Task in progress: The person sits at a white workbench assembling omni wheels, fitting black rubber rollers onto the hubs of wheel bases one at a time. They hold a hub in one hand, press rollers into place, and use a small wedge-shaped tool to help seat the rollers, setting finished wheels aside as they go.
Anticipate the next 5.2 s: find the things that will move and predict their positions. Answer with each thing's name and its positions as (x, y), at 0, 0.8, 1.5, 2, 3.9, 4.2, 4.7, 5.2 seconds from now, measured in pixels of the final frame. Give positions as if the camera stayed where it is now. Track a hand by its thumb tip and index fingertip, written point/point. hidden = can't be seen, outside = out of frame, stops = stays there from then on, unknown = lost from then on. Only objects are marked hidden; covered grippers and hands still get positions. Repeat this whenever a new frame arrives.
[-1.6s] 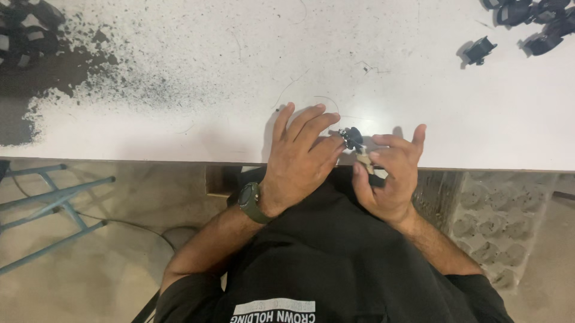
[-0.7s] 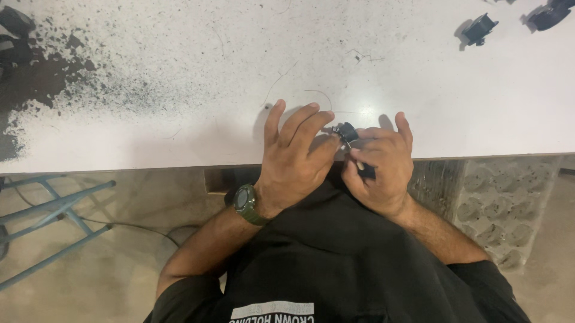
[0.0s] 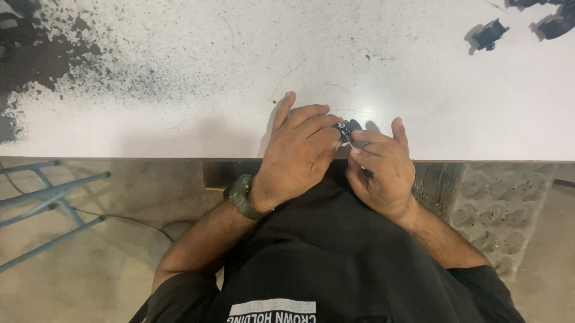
small blade tool with taped handle: (356, 154) (369, 114) (369, 119) (380, 131) (414, 105) (421, 52) outside outside
small black roller: (349, 131) (345, 131) (350, 134) (354, 133) hidden outside stops
left hand: (335, 145)/(337, 138) (330, 133)/(331, 124) (345, 139)/(343, 131) (343, 141)/(332, 139) outside (274, 18)/outside (176, 58)/(165, 38) (107, 37)/(71, 16)
right hand: (354, 149)/(357, 155) (349, 147)/(358, 126) (348, 147)/(360, 132) (367, 147)/(369, 141) (409, 117)/(425, 99) (420, 55)/(433, 47) outside outside

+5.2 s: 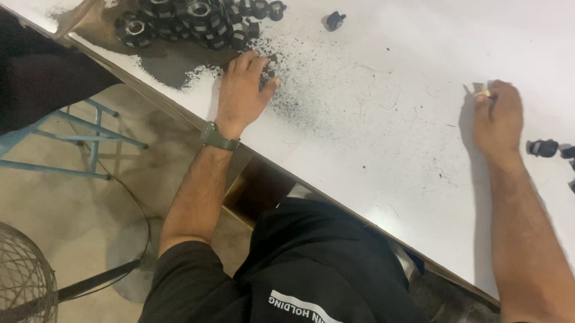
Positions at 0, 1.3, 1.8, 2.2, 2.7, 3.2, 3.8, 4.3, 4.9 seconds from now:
small blade tool with taped handle: (482, 91) (404, 204) (465, 189) (508, 222) (509, 228) (508, 230) (419, 173) (357, 223) (453, 230)
small black roller: (334, 21) (334, 21) (334, 21) (334, 21) (356, 28) hidden hidden hidden hidden
bunch of black rollers: (258, 13) (258, 13) (258, 13) (258, 13) (322, 23) (420, 40) (472, 53) stops
black wheel hub with metal centre: (203, 13) (222, 23) (404, 159) (464, 214) (467, 219) (466, 217) (367, 161) (351, 149) (392, 200)
stack of black wheel hubs: (164, 13) (189, 5) (424, 175) (424, 175) (424, 175) (424, 175) (359, 92) (336, 79) (336, 79)
left hand: (277, 82)/(267, 62) (231, 10)/outside (325, 89)/(305, 49) outside (378, 39)/(364, 25) (479, 103)/(483, 66) (333, 176)/(394, 145) (342, 182)/(386, 129) (386, 227)/(417, 174)
right hand: (480, 86)/(488, 82) (407, 210)/(401, 209) (466, 193)/(462, 191) (510, 231)/(494, 216) (511, 238)/(499, 223) (515, 238)/(498, 220) (424, 179)/(412, 173) (357, 228)/(360, 227) (449, 238)/(465, 240)

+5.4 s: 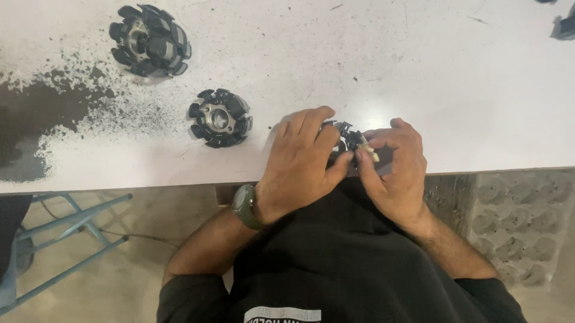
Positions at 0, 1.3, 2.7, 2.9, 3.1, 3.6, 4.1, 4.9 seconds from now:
small blade tool with taped handle: (368, 150) (362, 168) (360, 164) (357, 160) (357, 158) (364, 151) (369, 149) (358, 165)
black wheel hub with metal centre: (340, 146) (338, 150) (340, 148) (340, 147) (340, 148) (340, 151) (339, 153) (343, 157)
left hand: (348, 159)/(335, 137) (337, 152)/(333, 143) (336, 148)/(334, 144) (335, 149)/(333, 145) (335, 148)/(334, 144) (335, 148)/(328, 138) (332, 145)/(335, 133) (334, 150)/(333, 138)
right hand: (364, 150)/(377, 142) (354, 163)/(360, 156) (354, 163)/(361, 156) (354, 159)/(358, 154) (355, 159)/(357, 153) (358, 151)/(365, 146) (361, 148)/(371, 145) (355, 165)/(361, 163)

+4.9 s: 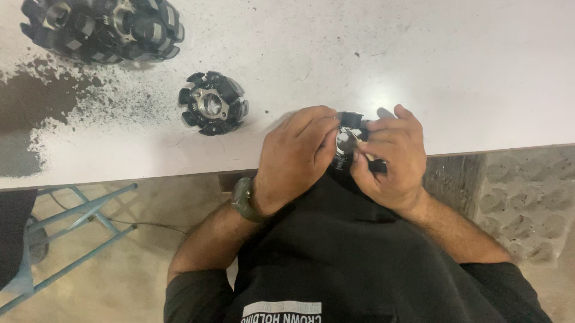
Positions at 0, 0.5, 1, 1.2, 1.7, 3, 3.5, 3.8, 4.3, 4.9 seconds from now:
small blade tool with taped handle: (361, 148) (362, 149) (358, 141) (380, 131) (425, 137) (354, 146) (351, 146) stops
black wheel hub with metal centre: (345, 141) (347, 139) (349, 137) (362, 125) (429, 89) stops
black wheel hub with metal centre: (212, 103) (212, 103) (212, 103) (212, 103) (277, 116) (325, 133) (325, 134) (320, 134) (324, 131) (326, 131)
left hand: (335, 133)/(334, 121) (331, 142)/(328, 131) (334, 148)/(333, 134) (286, 122)/(279, 112) (314, 138)/(259, 79) (325, 138)/(319, 125) (324, 135)/(318, 126) (323, 136)/(319, 132) (323, 132)/(317, 130) (320, 130)/(317, 126)
right hand: (358, 148)/(365, 146) (358, 149)/(364, 148) (356, 145)/(360, 143) (375, 128)/(380, 123) (418, 142)/(443, 138) (349, 145)/(352, 140) (346, 144)/(350, 137) (346, 142)/(348, 137) (348, 142)/(351, 134) (347, 140)/(344, 136)

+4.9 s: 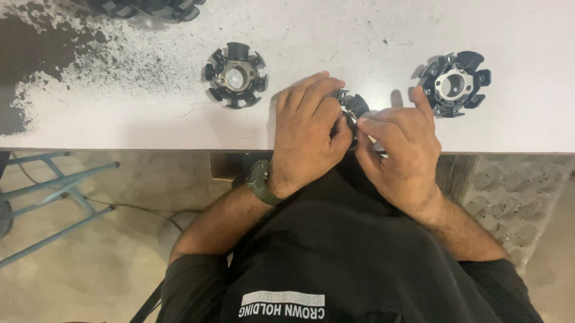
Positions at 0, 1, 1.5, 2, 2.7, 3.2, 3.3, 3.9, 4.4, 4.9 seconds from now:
small blade tool with taped handle: (367, 133) (377, 121) (379, 120) (370, 133) (361, 128) (359, 124) (375, 128) (468, 87) (351, 126) (348, 128)
black wheel hub with metal centre: (345, 118) (346, 122) (349, 123) (351, 123) (349, 125) (351, 126) (360, 124) (444, 88) stops
black wheel hub with metal centre: (235, 76) (235, 76) (235, 76) (235, 76) (235, 76) (235, 76) (235, 76) (317, 120) (320, 117) (320, 114)
left hand: (338, 117)/(336, 112) (339, 114)/(341, 101) (339, 126)/(343, 113) (336, 118)/(336, 105) (334, 125)/(334, 114) (335, 126)/(335, 117) (314, 116)/(305, 107) (337, 153)/(325, 76) (322, 120)/(317, 109) (325, 117)/(320, 112)
right hand: (363, 131)/(364, 125) (368, 118)/(376, 110) (368, 116)/(376, 108) (360, 129)/(367, 123) (358, 131)/(364, 126) (362, 131)/(364, 128) (374, 128)/(378, 124) (457, 96)/(474, 91) (343, 125)/(347, 117) (342, 127)/(344, 118)

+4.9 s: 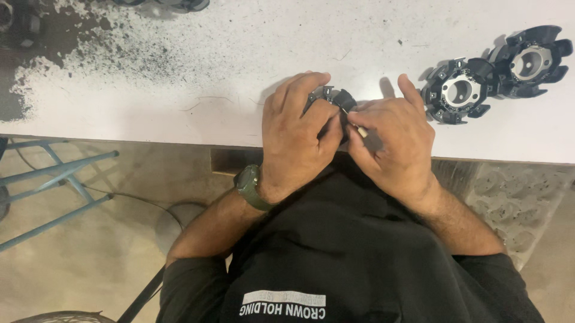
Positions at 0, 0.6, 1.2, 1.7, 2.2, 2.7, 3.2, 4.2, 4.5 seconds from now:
small blade tool with taped handle: (358, 128) (354, 125) (367, 120) (367, 127) (358, 129) (346, 115) outside hidden hidden
black wheel hub with metal centre: (330, 113) (334, 112) (331, 118) (338, 122) (338, 121) (338, 120) (410, 119) hidden hidden
left hand: (335, 116)/(331, 111) (327, 114)/(325, 110) (327, 107)/(327, 94) (329, 114)/(329, 100) (323, 116)/(321, 107) (319, 117)/(318, 108) (418, 146)/(432, 50) (498, 145)/(566, 75) (285, 122)/(274, 92)
right hand: (352, 127)/(355, 118) (353, 126)/(354, 123) (360, 117)/(367, 109) (357, 122)/(363, 116) (352, 126)/(356, 122) (350, 123)/(351, 121) outside unknown

